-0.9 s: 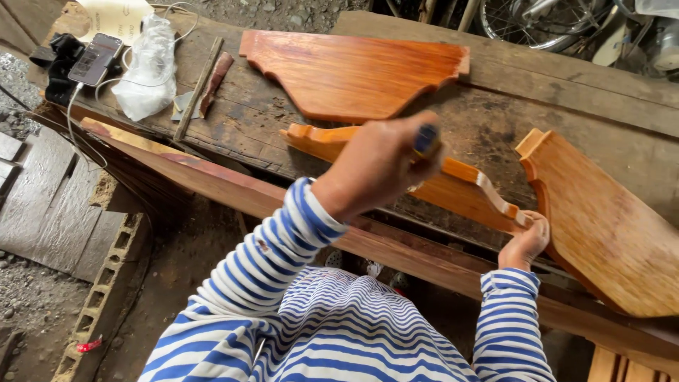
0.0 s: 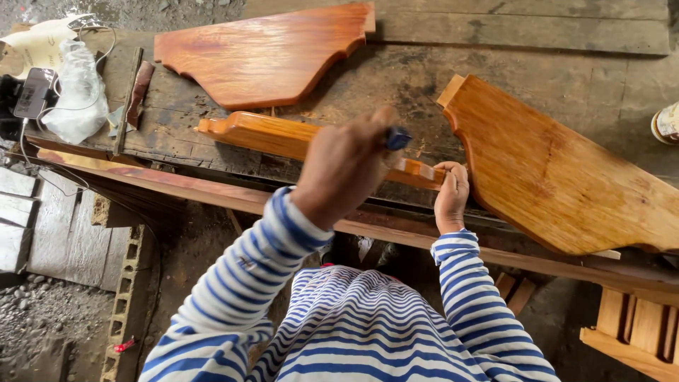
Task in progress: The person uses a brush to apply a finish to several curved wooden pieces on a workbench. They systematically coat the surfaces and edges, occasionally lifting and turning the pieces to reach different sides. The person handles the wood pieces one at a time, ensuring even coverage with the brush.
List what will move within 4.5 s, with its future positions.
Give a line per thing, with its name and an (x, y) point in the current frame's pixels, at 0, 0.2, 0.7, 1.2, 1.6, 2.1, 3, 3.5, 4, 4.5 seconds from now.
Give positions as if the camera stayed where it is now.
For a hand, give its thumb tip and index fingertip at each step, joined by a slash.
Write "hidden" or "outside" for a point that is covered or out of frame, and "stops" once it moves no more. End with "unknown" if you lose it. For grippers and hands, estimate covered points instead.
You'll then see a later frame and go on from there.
paintbrush with yellow and blue handle: (393, 143) (345, 121) (259, 116) (253, 116) (138, 99) (177, 112) (156, 122) (199, 115) (395, 149) (441, 155)
curved orange wooden piece: (306, 145) (343, 158) (322, 152) (328, 155) (335, 149) (345, 150) (359, 151) (329, 147) (299, 142) (324, 148)
left hand: (394, 146)/(391, 135) (361, 113)/(355, 115) (260, 99)/(255, 104) (259, 99)/(259, 99) (132, 84)/(129, 85) (158, 97)/(174, 114) (166, 112)/(157, 124) (205, 102)/(199, 111) (390, 152)/(385, 136) (457, 156)/(446, 154)
right hand: (448, 176)/(439, 171) (448, 176)/(439, 172) (448, 176)/(440, 172) (451, 176)/(442, 168) (458, 177)/(447, 172) (459, 177)/(451, 173) (460, 176)/(453, 172) (454, 173)/(443, 169) (447, 175)/(439, 171) (446, 171)/(439, 175)

